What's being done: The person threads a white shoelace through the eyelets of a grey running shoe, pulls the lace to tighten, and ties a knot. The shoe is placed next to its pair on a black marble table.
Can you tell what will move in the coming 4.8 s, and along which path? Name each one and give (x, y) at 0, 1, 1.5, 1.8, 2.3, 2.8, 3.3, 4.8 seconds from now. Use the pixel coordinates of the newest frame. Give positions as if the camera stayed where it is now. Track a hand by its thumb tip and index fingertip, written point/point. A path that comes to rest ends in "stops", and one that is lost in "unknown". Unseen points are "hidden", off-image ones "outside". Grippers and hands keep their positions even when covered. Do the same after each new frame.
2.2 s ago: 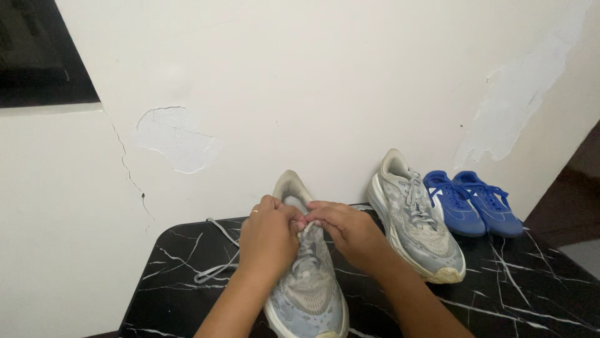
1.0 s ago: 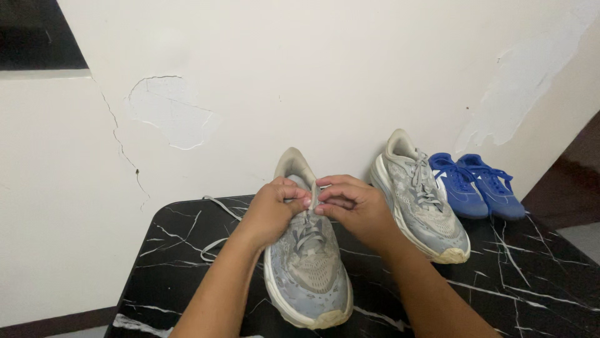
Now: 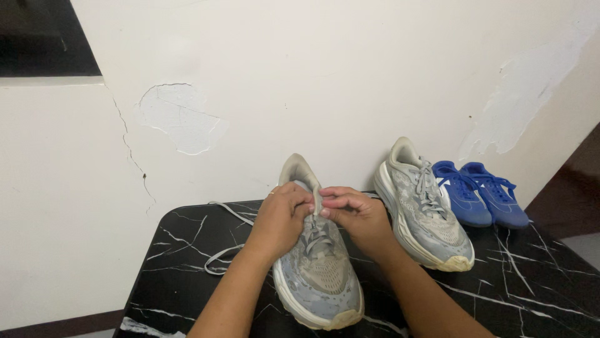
grey running shoe: (317, 247) (317, 248) (318, 250) (318, 252) (328, 249) (329, 249) (325, 248) (300, 249)
white shoelace: (315, 221) (338, 204) (320, 215) (339, 205) (330, 215) (334, 210) (345, 199) (306, 218)
left hand: (311, 206)/(313, 203) (311, 233)/(305, 214) (289, 214)/(311, 208) (285, 221)/(306, 213) (318, 223)/(321, 202) (326, 222)/(326, 211) (313, 228)/(308, 210) (279, 213)/(282, 196)
right hand: (326, 215)/(324, 207) (463, 159)/(469, 156) (332, 210)/(334, 209) (414, 169)/(406, 170) (337, 212)/(338, 198) (347, 204)/(344, 197) (500, 159)/(472, 198) (340, 207)/(332, 201)

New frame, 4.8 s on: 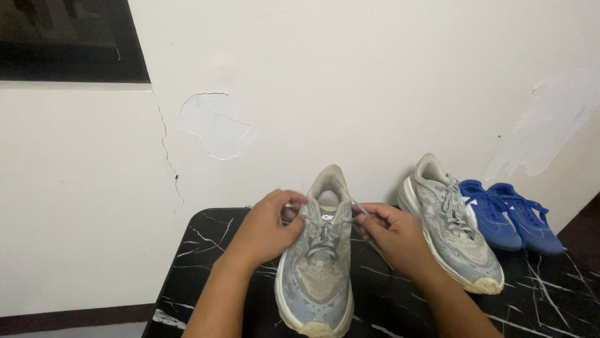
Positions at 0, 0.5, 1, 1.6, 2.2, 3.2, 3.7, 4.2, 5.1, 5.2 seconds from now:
white shoelace: (326, 225) (321, 223) (318, 221) (320, 224) (319, 225) (297, 211) (315, 216) (312, 221) (304, 223) (301, 219)
left hand: (300, 219)/(304, 202) (305, 212)/(312, 204) (304, 208)/(310, 202) (306, 211)/(308, 200) (307, 219)/(313, 209) (168, 177)/(168, 179) (284, 200)/(285, 194) (305, 213)/(307, 210) (294, 229)/(289, 225) (280, 216)/(274, 216)
right hand: (360, 217)/(352, 211) (331, 212)/(327, 201) (318, 213)/(318, 208) (317, 215)/(318, 209) (323, 220)/(322, 215) (315, 236)/(326, 201) (343, 223)/(341, 220) (310, 231)/(305, 203) (346, 230)/(324, 204) (348, 230)/(326, 206)

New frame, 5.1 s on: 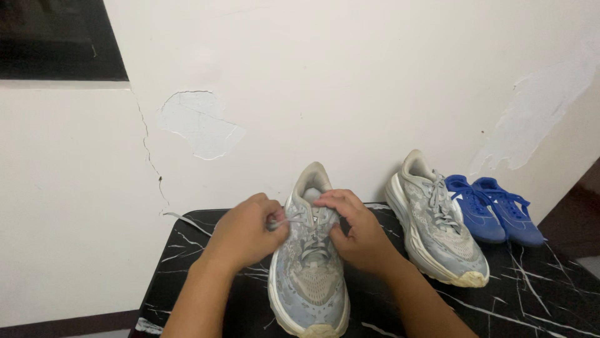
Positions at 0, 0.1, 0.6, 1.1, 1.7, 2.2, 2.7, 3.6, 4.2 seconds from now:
white shoelace: (295, 222) (292, 218) (314, 224) (297, 198) (329, 211) (324, 217) (320, 217) (323, 217) (317, 216)
left hand: (285, 228)/(280, 224) (271, 216)/(265, 215) (324, 203)/(333, 189) (232, 185)/(243, 179) (327, 206)/(330, 199) (320, 210)/(324, 204) (316, 212)/(315, 210) (320, 216)/(321, 211) (315, 215)/(317, 210)
right hand: (338, 228)/(315, 202) (339, 229)/(317, 204) (323, 218)/(321, 184) (370, 197)/(360, 197) (342, 209)/(342, 199) (337, 213)/(341, 195) (336, 210)/(330, 198) (337, 212)/(333, 205) (327, 219)/(327, 207)

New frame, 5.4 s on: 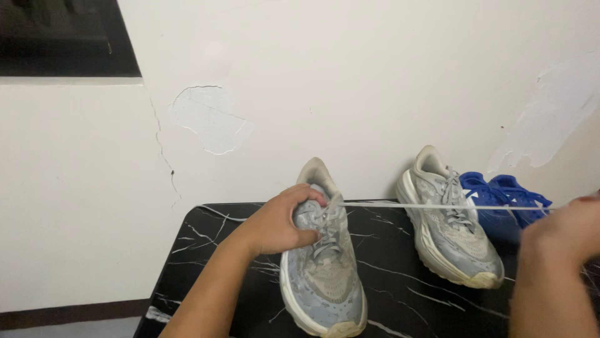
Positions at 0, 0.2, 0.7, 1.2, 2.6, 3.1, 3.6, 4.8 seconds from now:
white shoelace: (375, 205) (348, 213) (340, 207) (329, 212) (338, 205) (344, 195) (342, 198) (333, 206)
left hand: (317, 241)/(325, 208) (316, 236)/(323, 210) (323, 224)/(319, 207) (290, 216)/(284, 218) (330, 181)/(324, 174) (336, 197)/(335, 191) (337, 182)/(346, 185) (321, 227)/(313, 209)
right hand: (536, 160)/(542, 156) (402, 179)/(411, 154) (363, 206)/(365, 207) (372, 189)/(357, 202) (358, 183)/(351, 179) (346, 168)/(341, 170) (345, 194)/(344, 204) (345, 218)/(341, 202)

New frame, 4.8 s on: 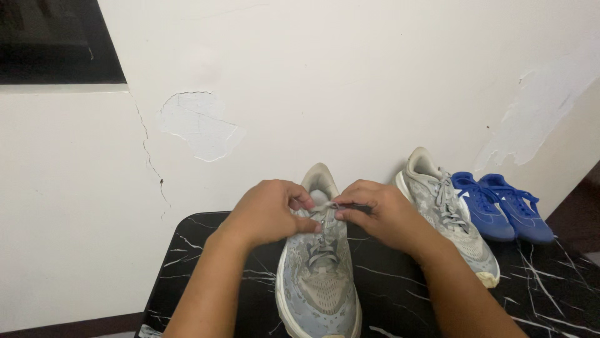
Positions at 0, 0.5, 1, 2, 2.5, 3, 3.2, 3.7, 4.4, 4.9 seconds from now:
left hand: (314, 230)/(306, 212) (267, 221)/(276, 219) (307, 224)/(306, 221) (319, 180)/(329, 190) (320, 200)/(328, 192) (321, 203)/(325, 191) (322, 200)/(318, 187) (327, 194)/(330, 198) (321, 219)/(313, 203) (312, 220)/(307, 212)
right hand: (338, 219)/(334, 203) (356, 221)/(360, 221) (339, 214)/(337, 207) (345, 191)/(332, 191) (345, 208)/(334, 196) (344, 203)/(336, 198) (340, 204)/(333, 197) (334, 207)/(333, 198) (332, 200)/(333, 198) (335, 195)/(336, 197)

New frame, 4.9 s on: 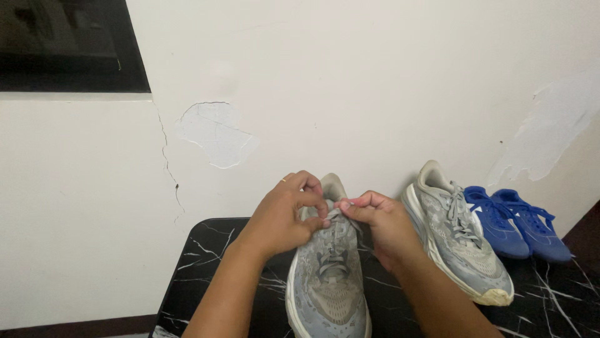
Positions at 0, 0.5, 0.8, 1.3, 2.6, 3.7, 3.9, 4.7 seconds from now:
white shoelace: (334, 213) (340, 218) (341, 218) (352, 205) (321, 218) (321, 224) stops
left hand: (326, 227)/(321, 219) (317, 248)/(309, 242) (319, 240)/(311, 228) (326, 233)/(354, 211) (308, 215)/(314, 193) (313, 221)/(315, 220) (312, 224)/(317, 218) (320, 221)/(329, 203)
right hand: (348, 204)/(349, 206) (362, 201)/(364, 205) (360, 209)/(359, 193) (377, 193)/(364, 187) (333, 216)/(333, 203) (325, 243)/(330, 215) stops

